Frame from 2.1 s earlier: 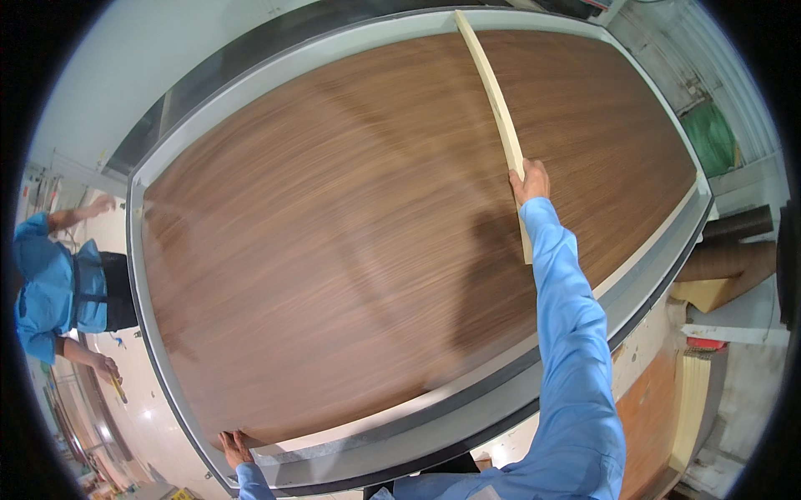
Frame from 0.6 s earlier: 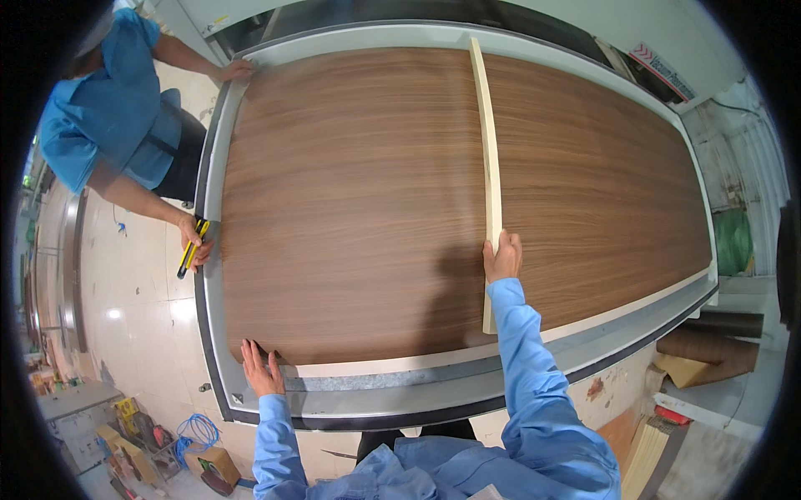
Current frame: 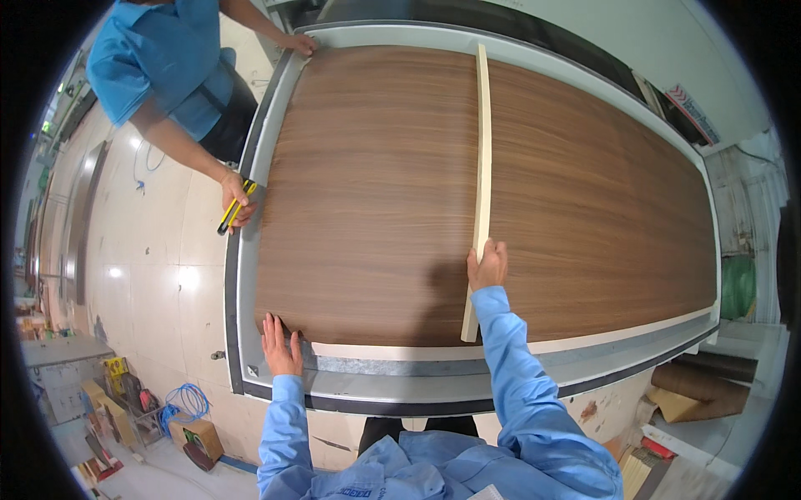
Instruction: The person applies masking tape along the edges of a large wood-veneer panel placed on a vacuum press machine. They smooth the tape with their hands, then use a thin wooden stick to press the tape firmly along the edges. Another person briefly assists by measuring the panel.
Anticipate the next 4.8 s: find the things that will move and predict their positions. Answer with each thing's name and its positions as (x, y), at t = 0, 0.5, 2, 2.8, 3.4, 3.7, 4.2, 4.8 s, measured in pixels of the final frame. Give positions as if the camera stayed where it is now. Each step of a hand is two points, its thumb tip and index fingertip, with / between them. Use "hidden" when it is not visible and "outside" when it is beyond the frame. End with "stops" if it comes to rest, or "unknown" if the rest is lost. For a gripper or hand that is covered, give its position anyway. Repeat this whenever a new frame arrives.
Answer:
long pale wooden stick: (483, 187) (422, 183) (311, 192) (298, 191) (295, 176) (298, 185) (352, 184) (473, 187)
right hand: (472, 252)/(487, 239) (421, 250)/(434, 236) (308, 249)/(322, 234) (287, 247)/(316, 221) (418, 370)/(421, 363) (455, 389)/(456, 386) (521, 407)/(521, 403) (567, 443)/(565, 441)

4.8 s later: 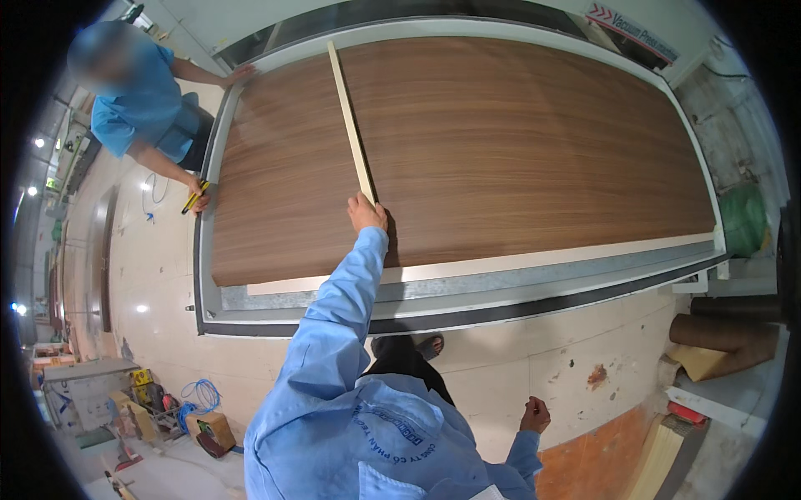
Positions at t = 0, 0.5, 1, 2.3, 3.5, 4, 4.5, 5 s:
long pale wooden stick: (354, 144) (462, 122) (550, 130) (662, 151) (687, 162) (670, 161) (644, 154) (599, 141)
left hand: (378, 205)/(365, 196) (479, 196)/(464, 177) (558, 193)/(548, 173) (672, 213)/(665, 196) (640, 218)/(635, 200) (620, 227)/(610, 209) (590, 244)/(576, 229) (552, 358)/(539, 353)
right hand: (532, 399)/(532, 397) (575, 382)/(574, 380) (596, 391)/(593, 391) (662, 185)/(665, 182) (688, 192)/(689, 191) (671, 192)/(674, 191) (649, 188)/(651, 188) (629, 197)/(627, 188)

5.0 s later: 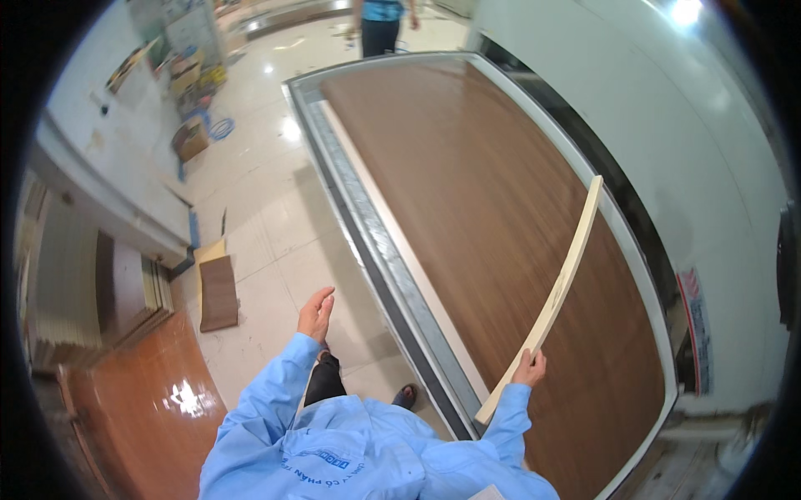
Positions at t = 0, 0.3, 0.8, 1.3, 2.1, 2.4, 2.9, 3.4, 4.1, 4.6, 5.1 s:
long pale wooden stick: (558, 294) (440, 194) (235, 100) (180, 111) (158, 178) (161, 181) hidden hidden hidden hidden hidden
left hand: (330, 297)/(332, 289) (270, 243)/(277, 240) (221, 73)/(227, 80) (190, 107)/(184, 115) (164, 159)/(162, 166) (168, 166)/(168, 173) (196, 140)/(199, 145) (273, 82)/(277, 83) (280, 180)/(286, 186) (418, 324)/(427, 332) (493, 493)/(501, 494)
right hand: (528, 350)/(536, 348) (432, 275)/(436, 269) (281, 196)/(284, 182) (260, 147)/(262, 145) (253, 134)/(257, 139) (250, 131)/(254, 135) (261, 129)/(264, 133) (228, 195)/(226, 197) (210, 279)/(213, 280) (209, 330)/(208, 327) (258, 450)/(251, 445)

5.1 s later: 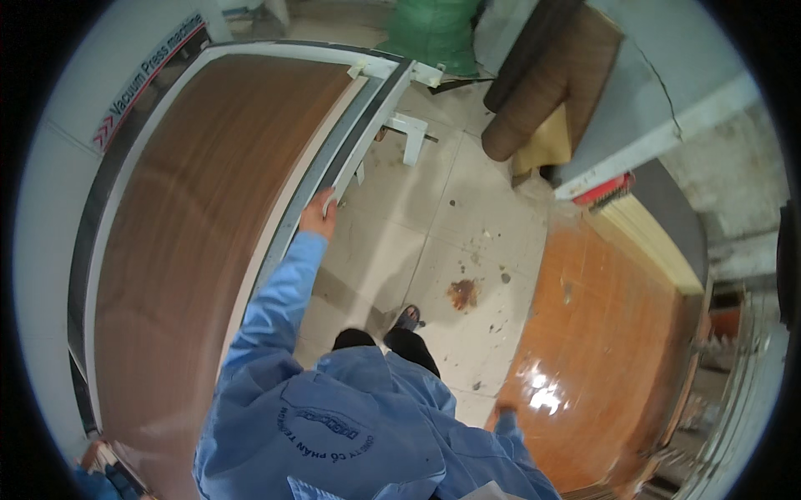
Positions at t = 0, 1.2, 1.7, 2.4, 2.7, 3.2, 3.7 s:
piece of masking tape: (357, 71) (352, 78) (388, 77) (399, 6) outside (228, 51) (228, 68)
left hand: (333, 199)/(332, 186) (339, 83)/(326, 76) (339, 85)/(326, 77) (315, 83)/(311, 88) (283, 81)/(279, 86) (222, 70)/(210, 75) (223, 72)/(210, 78)
right hand: (492, 392)/(494, 397) (358, 76)/(356, 76) (395, 75)/(392, 77) (399, 12)/(401, 13) (316, 6)/(318, 6) (218, 57)/(215, 60) (226, 72)/(223, 76)

